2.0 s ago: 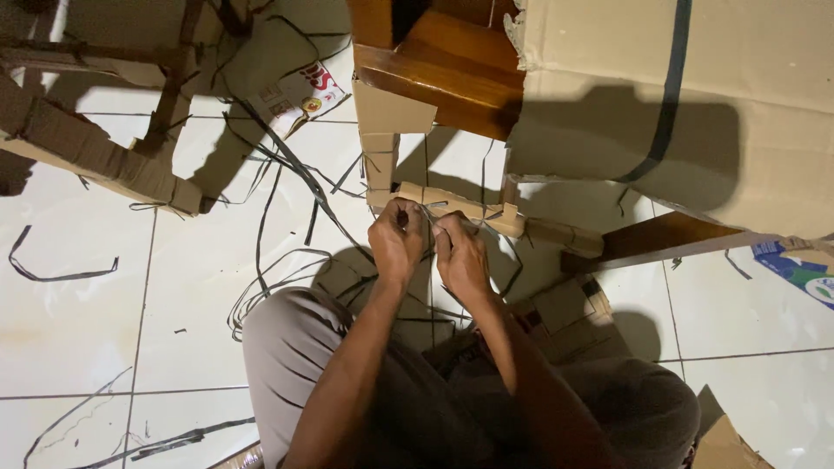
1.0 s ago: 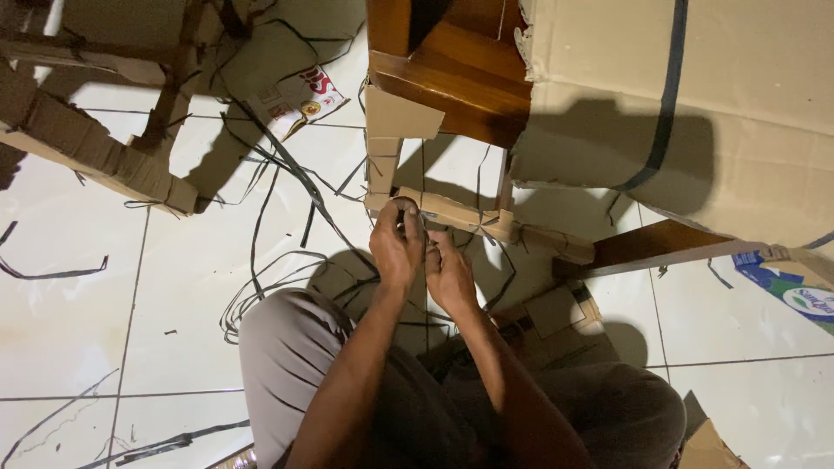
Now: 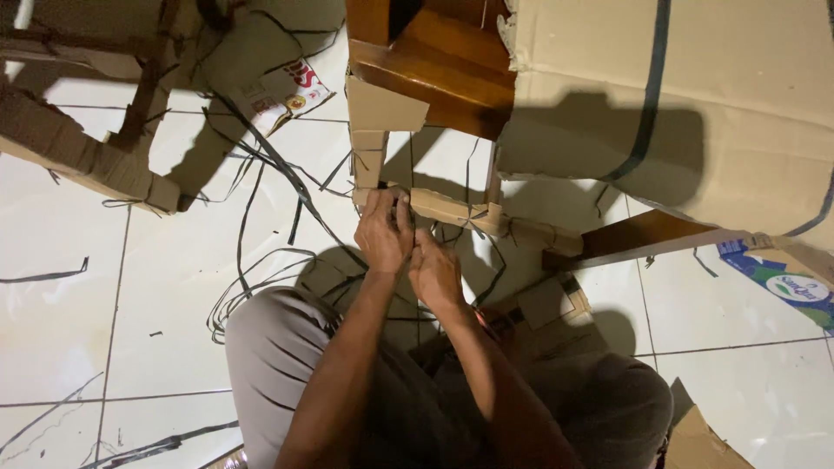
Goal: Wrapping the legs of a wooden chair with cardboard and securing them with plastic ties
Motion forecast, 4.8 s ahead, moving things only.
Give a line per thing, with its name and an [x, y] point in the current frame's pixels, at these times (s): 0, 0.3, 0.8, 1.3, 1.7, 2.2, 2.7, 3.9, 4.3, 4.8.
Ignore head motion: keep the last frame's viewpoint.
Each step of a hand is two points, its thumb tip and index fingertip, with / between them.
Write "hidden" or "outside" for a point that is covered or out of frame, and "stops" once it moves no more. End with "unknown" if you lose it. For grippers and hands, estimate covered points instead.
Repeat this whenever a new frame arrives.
wooden chair with cardboard-covered seat: [550, 104] [550, 104] [550, 104] [559, 98] [534, 74] [530, 60] [484, 62] [519, 76] [492, 47] [488, 44]
black plastic tie: [412, 219] [419, 225] [499, 195] [499, 195] [499, 195] [499, 195] [499, 195] [499, 195] [499, 195] hidden
left hand: [404, 198]/[405, 198] [404, 200]/[408, 198] [388, 212]/[370, 196] [396, 217]/[374, 186] [376, 186]/[355, 152] [361, 149]/[336, 113] [449, 218]/[410, 183] [441, 209]/[414, 164] [423, 185]/[405, 150] [474, 300]/[465, 250]
right hand: [419, 253]/[412, 240] [418, 255]/[413, 246] [517, 255]/[518, 251] [581, 257]/[593, 255] [549, 252]/[564, 247] [524, 240]/[542, 251] [512, 259]/[529, 241] [493, 236]/[521, 242] [461, 222]/[476, 241] [476, 249]/[504, 229]

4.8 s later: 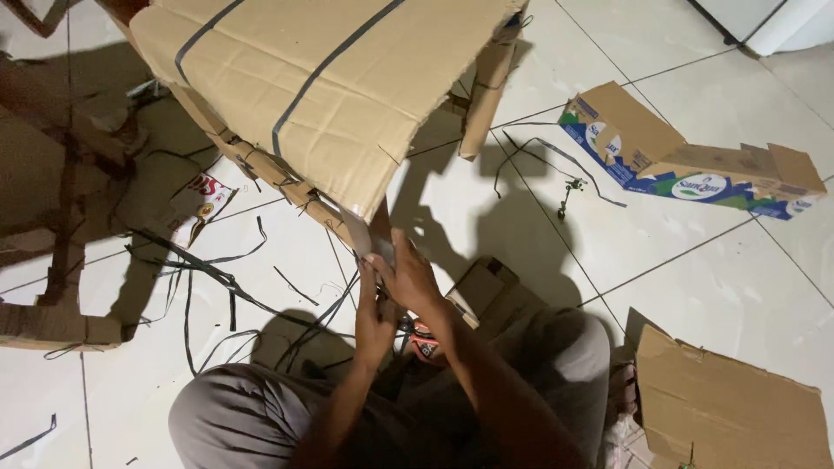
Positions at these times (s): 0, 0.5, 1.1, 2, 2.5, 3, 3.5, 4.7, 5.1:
wooden chair with cardboard-covered seat: [332, 91] [354, 121] stops
plain brown cardboard piece: [730, 404] [730, 404] [730, 404] [730, 404] [730, 380] [711, 375] [613, 255] [414, 234] [376, 255]
left hand: [391, 303]/[367, 262] [394, 307]/[399, 302] [388, 302]/[393, 298] [503, 340]/[524, 321] [651, 360]/[647, 341] [653, 344]/[652, 325] [552, 262]/[518, 228] [367, 311]/[362, 301] [326, 300]/[323, 288]
right hand: [372, 258]/[396, 232] [427, 306]/[423, 306] [436, 311]/[432, 316] [540, 339]/[552, 331] [612, 421]/[633, 427] [655, 400]/[654, 405] [653, 338]/[664, 318] [484, 286]/[470, 280] [416, 269]/[452, 228]

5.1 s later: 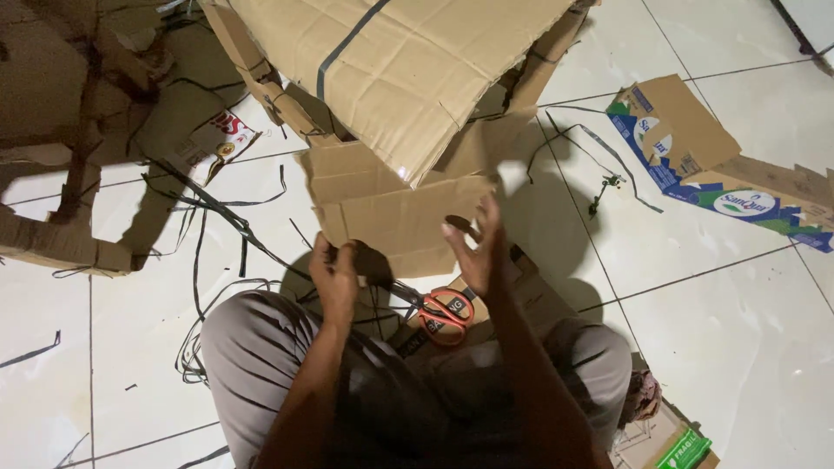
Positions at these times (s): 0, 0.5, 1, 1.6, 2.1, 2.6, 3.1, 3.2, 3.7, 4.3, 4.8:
plain brown cardboard piece: [404, 208] [381, 199] [383, 185] [411, 199] [406, 195] [453, 226] [435, 230] [434, 230] [441, 225] [420, 260] [416, 196]
left hand: [349, 245]/[348, 232] [334, 217]/[334, 205] [343, 196]/[342, 183] [367, 178]/[383, 167] [368, 180]/[356, 149] [361, 215]/[358, 229] [339, 228]/[335, 259] [336, 235]/[334, 266] [398, 270]/[354, 258] [346, 251]/[336, 252] [349, 138]/[355, 141]
right hand: [444, 226]/[487, 190] [415, 204]/[446, 176] [376, 208]/[412, 211] [397, 205]/[391, 182] [375, 204]/[391, 195] [463, 289]/[460, 272] [480, 282]/[514, 250] [476, 291]/[514, 247] [534, 252]/[554, 248] [494, 264]/[493, 253] [506, 143]/[516, 115]

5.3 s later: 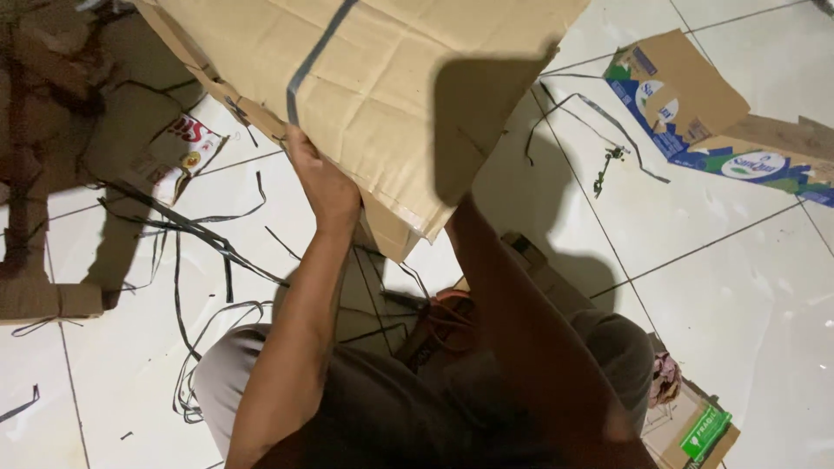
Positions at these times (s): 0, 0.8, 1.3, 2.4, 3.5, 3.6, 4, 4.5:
plain brown cardboard piece: [394, 232] [404, 239] [405, 237] [402, 245] [391, 219] [383, 226] [386, 230] [376, 237]
left hand: [333, 124]/[329, 113] [430, 215]/[392, 160] [422, 219]/[396, 161] [427, 233]/[395, 163] [348, 231]/[337, 213] [345, 239]/[335, 236] [355, 220]/[373, 220] [347, 223]/[371, 221]
right hand: [484, 158]/[472, 141] [458, 167]/[450, 161] [445, 171]/[439, 169] [381, 258]/[393, 239] [384, 246]/[382, 236] [381, 251]/[380, 235] [401, 249]/[383, 245] [386, 261]/[394, 214]

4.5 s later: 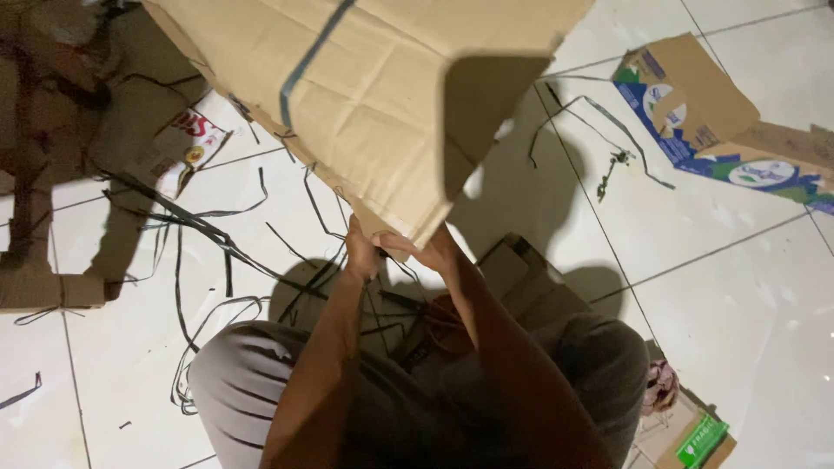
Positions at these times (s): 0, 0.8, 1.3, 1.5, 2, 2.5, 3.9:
plain brown cardboard piece: [378, 228] [384, 240] [387, 234] [380, 234] [383, 216] [394, 238] [393, 218]
left hand: [349, 214]/[374, 212] [370, 215]/[374, 213] [435, 242]/[363, 190] [421, 238]/[379, 190] [427, 232]/[394, 178] [419, 240]/[400, 184] [426, 232]/[395, 180]
right hand: [387, 252]/[397, 205] [386, 253]/[395, 202] [415, 243]/[401, 188] [403, 243]/[399, 197] [399, 255]/[404, 206] [397, 247]/[395, 222] [378, 247]/[398, 214]

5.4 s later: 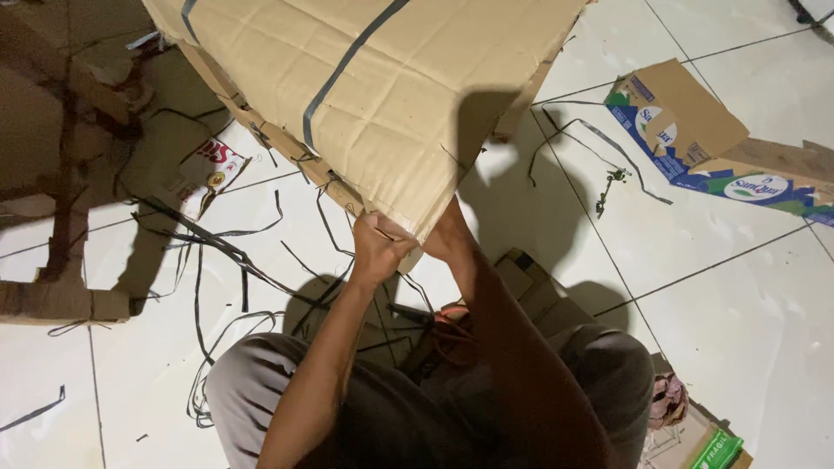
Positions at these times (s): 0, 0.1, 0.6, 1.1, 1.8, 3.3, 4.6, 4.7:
plain brown cardboard piece: [395, 237] [393, 239] [397, 238] [402, 225] [395, 223] [417, 218] [409, 216] [409, 216]
orange-handled scissors: [440, 320] [440, 320] [440, 320] [440, 320] [439, 313] [482, 315] stops
left hand: [420, 247]/[415, 246] [421, 247]/[414, 245] [426, 242]/[404, 237] [409, 223]/[401, 205] [422, 241]/[396, 190] [447, 257]/[419, 186] [441, 252]/[412, 195] [441, 252]/[411, 195]
right hand: [385, 221]/[399, 182] [390, 223]/[399, 185] [392, 227]/[402, 187] [387, 219]/[407, 183] [422, 313]/[428, 299] [411, 318]/[416, 309] [426, 310]/[427, 307] [444, 318]/[446, 318]

